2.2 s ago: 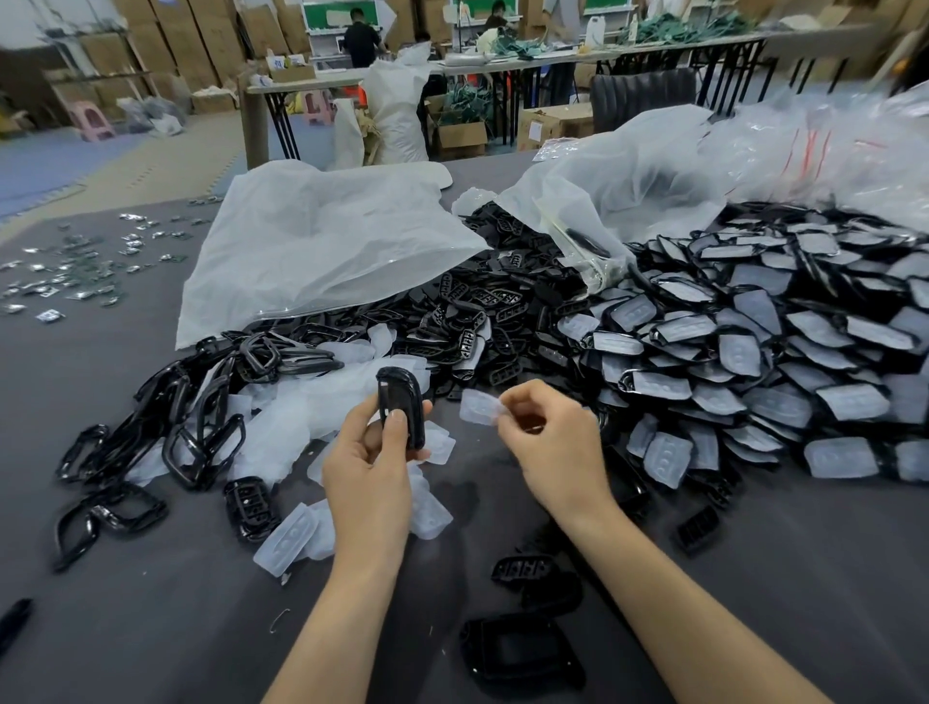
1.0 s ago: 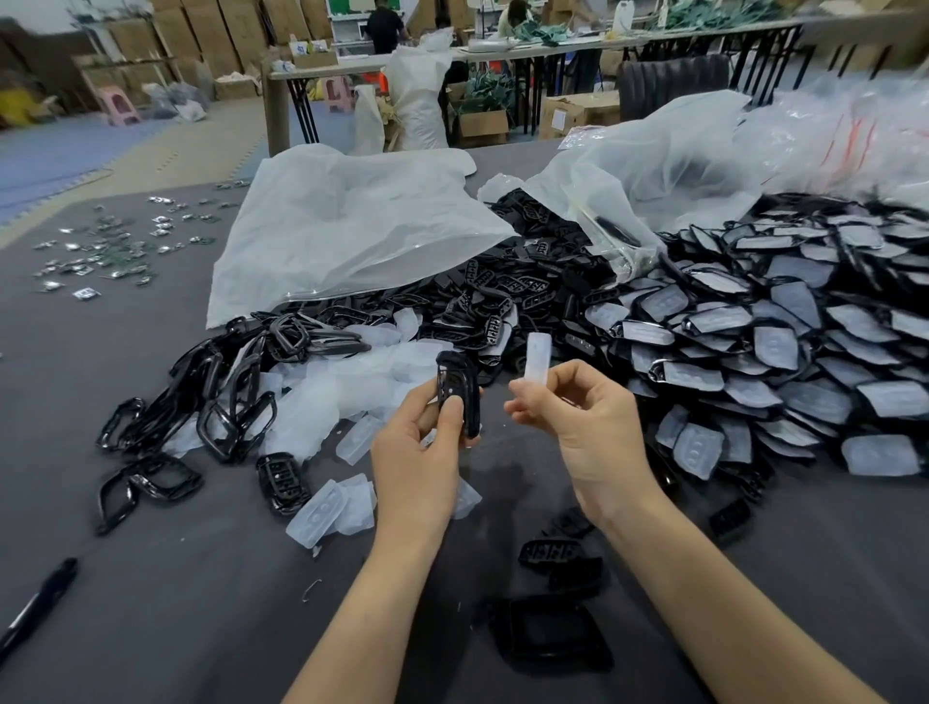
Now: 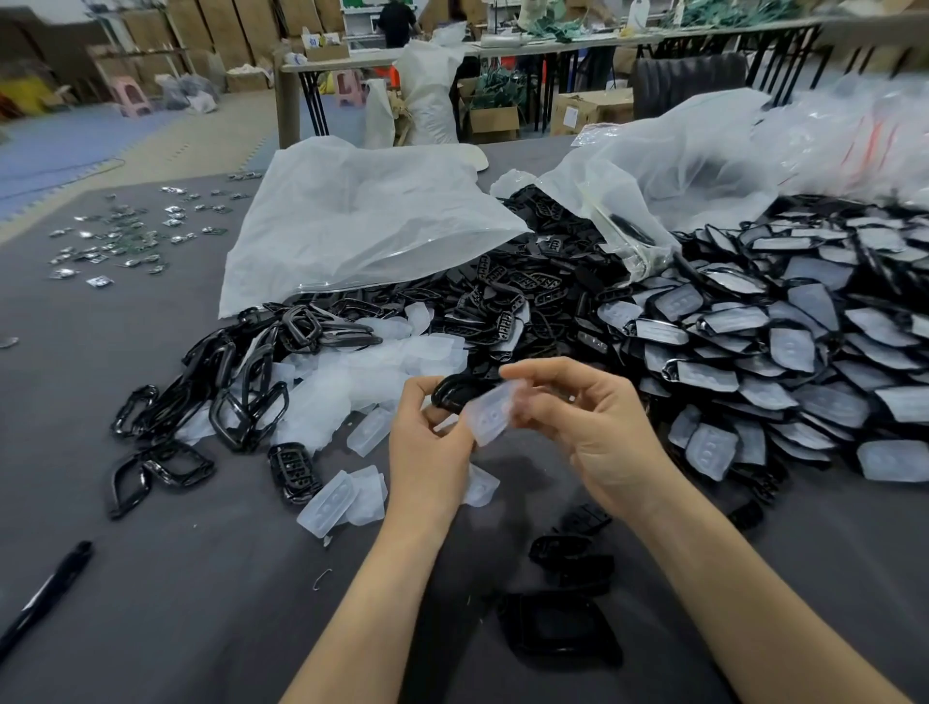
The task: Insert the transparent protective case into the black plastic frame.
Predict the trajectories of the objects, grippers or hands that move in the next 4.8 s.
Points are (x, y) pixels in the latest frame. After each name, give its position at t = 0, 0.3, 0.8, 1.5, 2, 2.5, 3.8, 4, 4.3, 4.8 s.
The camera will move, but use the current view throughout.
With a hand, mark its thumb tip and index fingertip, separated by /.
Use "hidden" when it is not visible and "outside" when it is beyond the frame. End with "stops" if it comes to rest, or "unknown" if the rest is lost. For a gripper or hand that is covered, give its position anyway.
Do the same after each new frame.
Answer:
black plastic key fob frame: (464, 392) (472, 398) (481, 397) (498, 409) (506, 407) (517, 409) (514, 421) (513, 412) stops
transparent protective case: (491, 412) (503, 417) (514, 413) (514, 408) (516, 404) (517, 408) (514, 420) (510, 412) stops
left hand: (482, 406)/(465, 394) (488, 402)/(483, 376) (497, 401)/(504, 367) (534, 406)/(535, 369) (521, 415)/(533, 372) (502, 400)/(526, 388) (524, 423)/(532, 399) (520, 411)/(530, 393) (503, 406)/(535, 395) (496, 402)/(529, 393)
right hand: (507, 402)/(501, 374) (508, 399)/(521, 388) (531, 391)/(543, 377) (524, 387)/(541, 392) (526, 382)/(530, 381) (526, 384)/(529, 397) (524, 391)/(529, 404) (516, 397)/(527, 396) (520, 395)/(524, 394) (538, 410)/(513, 385)

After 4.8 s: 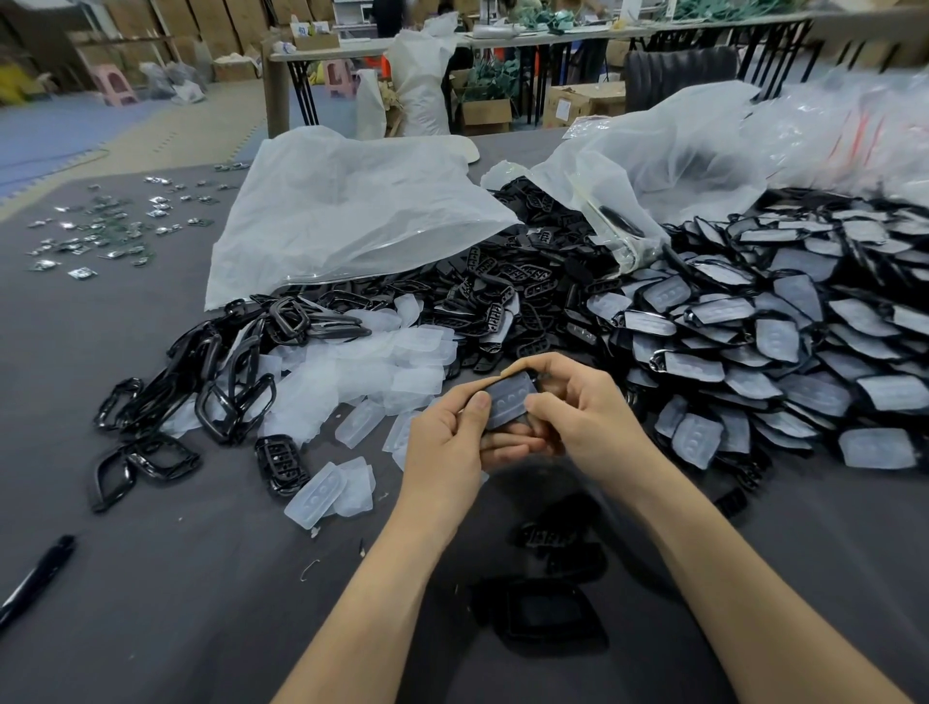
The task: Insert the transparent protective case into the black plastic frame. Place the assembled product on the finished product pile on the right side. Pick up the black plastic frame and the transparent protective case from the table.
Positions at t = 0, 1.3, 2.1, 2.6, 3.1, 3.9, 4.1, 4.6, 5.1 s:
black plastic key fob frame: (507, 401) (501, 406) (631, 413) stops
transparent protective case: (507, 401) (504, 405) (631, 410) stops
black button insert: hidden hidden hidden hidden hidden hidden (542, 398) (512, 397) (512, 395)
left hand: (485, 392)/(517, 383) (500, 395)/(513, 375) (435, 419)/(448, 398) (450, 420)/(456, 414) (470, 398)/(475, 398) (442, 399)/(450, 365) (424, 395)/(424, 363) (273, 424)/(283, 404) (284, 399)/(277, 372)
right hand: (527, 400)/(502, 375) (521, 376)/(509, 386) (742, 322)/(735, 306) (722, 344)/(710, 330) (702, 336)/(686, 333) (550, 389)/(533, 371) (549, 393)/(534, 376) (517, 411)/(496, 377) (515, 403)/(504, 389)

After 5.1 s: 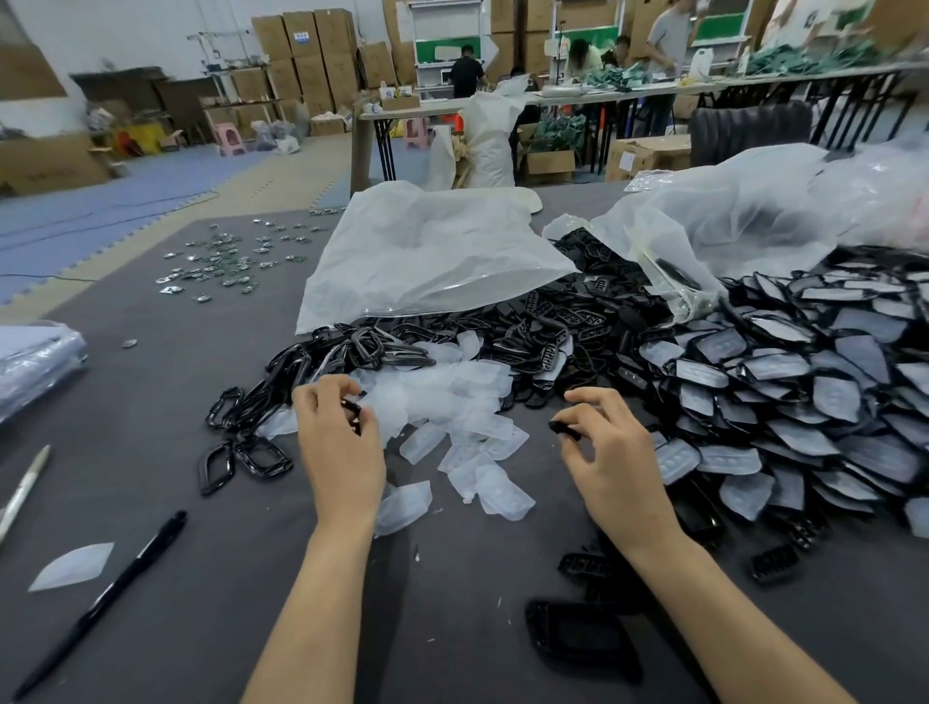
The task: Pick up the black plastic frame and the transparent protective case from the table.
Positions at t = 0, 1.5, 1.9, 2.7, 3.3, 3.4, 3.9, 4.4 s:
black plastic key fob frame: (350, 412) (551, 405) (552, 425) (529, 418) stops
black button insert: (563, 428) (575, 408) (569, 416) (553, 416) (562, 412) (564, 414) (570, 408) (562, 415)
left hand: (362, 413)/(359, 389) (534, 415)/(553, 397) (556, 442)/(553, 398) (546, 426)/(528, 382) (552, 427)/(521, 373) (553, 427)/(522, 372) (556, 428)/(526, 371) (564, 429)/(529, 372)
right hand: (566, 437)/(556, 422) (566, 419)/(584, 410) (580, 400)/(567, 405) (559, 419)/(558, 417) (572, 411)/(568, 412) (570, 411)/(567, 418) (570, 410)/(566, 413) (569, 421)/(568, 412)

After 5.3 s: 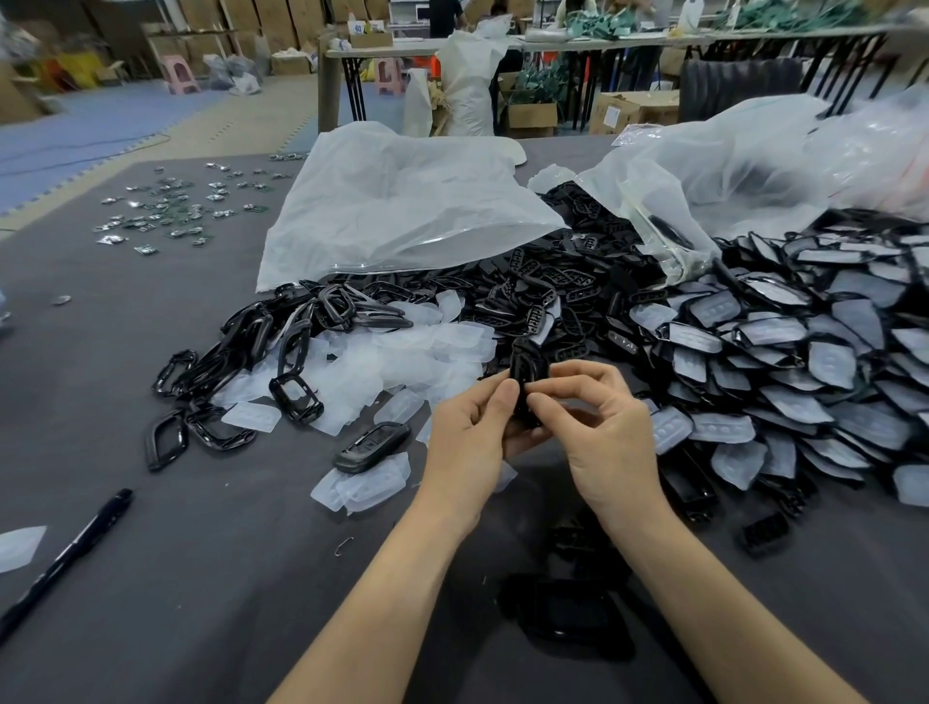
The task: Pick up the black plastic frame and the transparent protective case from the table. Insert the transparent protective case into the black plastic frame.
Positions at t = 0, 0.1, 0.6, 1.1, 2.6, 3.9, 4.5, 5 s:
black plastic key fob frame: (527, 380) (531, 381) (553, 403) (556, 402) (543, 411) (541, 397) (532, 391) (437, 368)
black button insert: (531, 382) (534, 382) (554, 403) (558, 402) (544, 411) (542, 397) (534, 391) (438, 370)
left hand: (513, 386)/(536, 391) (520, 387)/(546, 390) (539, 408)/(561, 390) (548, 407)/(555, 399) (535, 402)/(543, 414) (521, 403)/(543, 392) (521, 398)/(528, 387) (420, 356)/(428, 353)
right hand: (528, 394)/(528, 388) (529, 392)/(531, 388) (553, 380)/(562, 361) (550, 382)/(562, 361) (546, 398)/(532, 370) (551, 390)/(552, 364) (544, 392)/(554, 371) (513, 402)/(513, 407)

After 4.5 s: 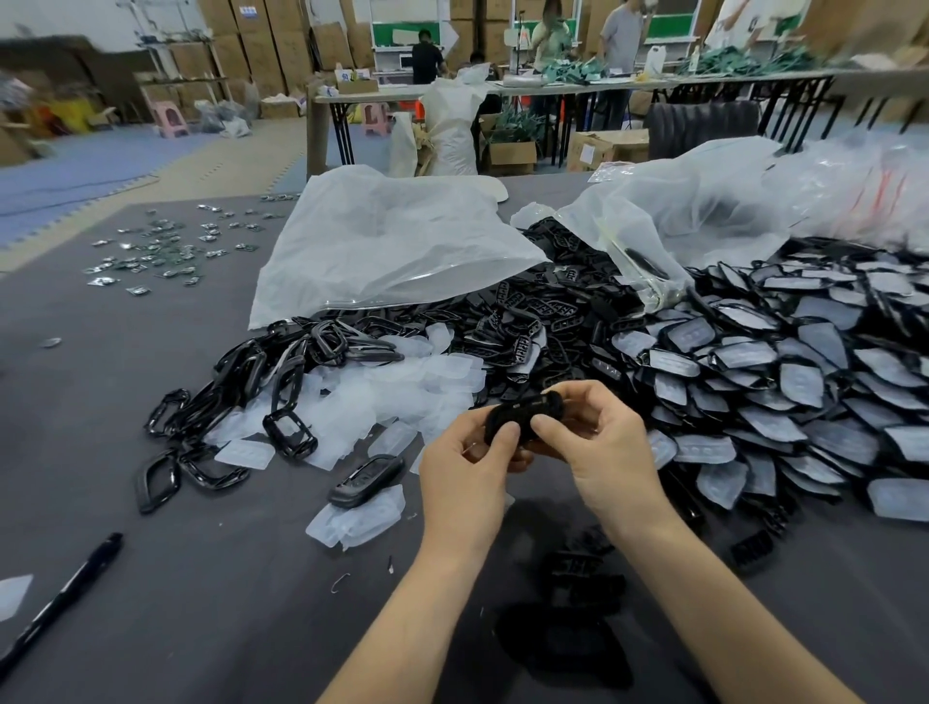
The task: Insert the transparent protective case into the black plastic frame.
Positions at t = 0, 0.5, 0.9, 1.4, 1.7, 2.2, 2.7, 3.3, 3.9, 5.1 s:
black plastic key fob frame: (523, 418) (430, 399) (409, 403) (471, 417) (496, 427) (503, 431) (513, 440) (524, 447) (537, 445) (543, 459)
black button insert: (524, 418) (431, 400) (410, 404) (474, 420) (499, 430) (505, 434) hidden hidden hidden hidden
transparent protective case: hidden (481, 436) (481, 427) (538, 406) (554, 415) (578, 431) (531, 434) (524, 450) (542, 444) (545, 460)
left hand: (512, 425)/(518, 414) (413, 387)/(421, 385) (392, 391)/(401, 386) (459, 400)/(469, 399) (487, 411)/(499, 409) (494, 414)/(503, 414) (507, 423)/(516, 421) (527, 417)/(535, 429) (534, 447)/(541, 417) (534, 445)/(555, 419)
right hand: (534, 418)/(543, 398) (504, 429)/(505, 434) (455, 429)/(469, 418) (533, 414)/(537, 400) (562, 398)/(554, 412) (557, 400)/(573, 426) (530, 420)/(532, 414) (525, 430)/(528, 429) (538, 424)/(544, 425) (540, 422)/(550, 418)

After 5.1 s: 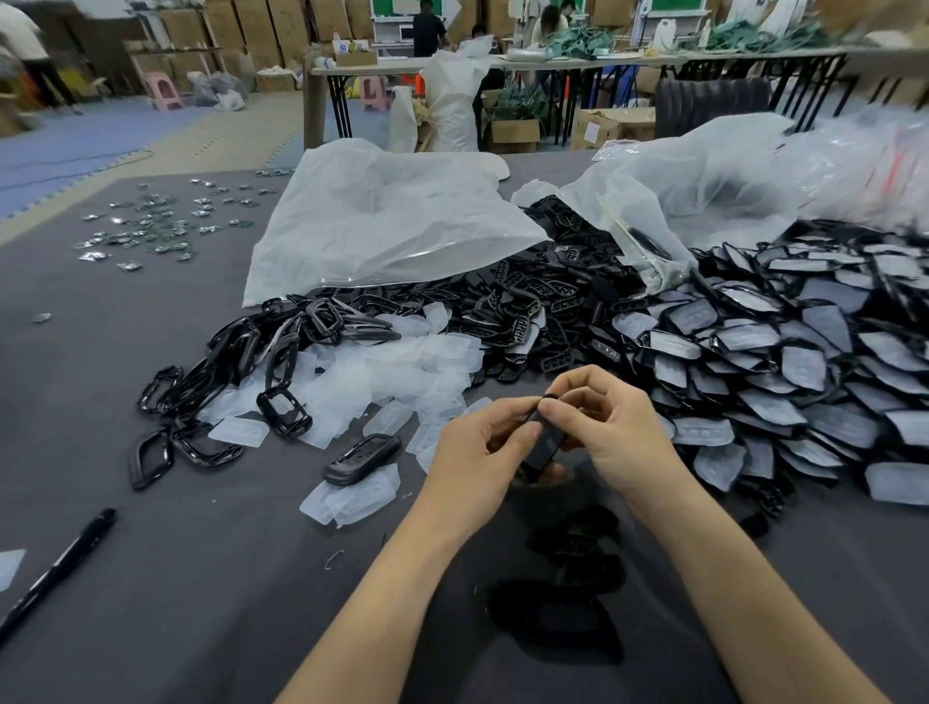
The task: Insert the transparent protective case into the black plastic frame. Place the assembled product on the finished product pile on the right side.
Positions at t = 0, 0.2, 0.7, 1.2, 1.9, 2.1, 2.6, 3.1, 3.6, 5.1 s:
black plastic key fob frame: (540, 440) (540, 439) (541, 426) (540, 420) (539, 403) (544, 414) (548, 415) (539, 400) (542, 386) hidden
transparent protective case: (541, 441) (542, 439) (542, 426) (540, 421) hidden hidden hidden hidden hidden hidden
left hand: (531, 426)/(553, 400) (536, 428)/(554, 399) (527, 416)/(553, 399) (543, 428)/(548, 380) (535, 406)/(549, 383) (533, 410)/(558, 394) (531, 413)/(553, 401) (518, 400)/(538, 381) (517, 409)/(512, 367) (461, 412)/(475, 404)
right hand: (538, 403)/(548, 399) (540, 400)/(547, 398) (550, 393)/(560, 393) (548, 394)/(561, 391) (549, 393)/(539, 388) (548, 396)/(552, 400) (563, 383)/(554, 396) (570, 381)/(571, 400) (580, 370)/(594, 395) (497, 366)/(533, 356)

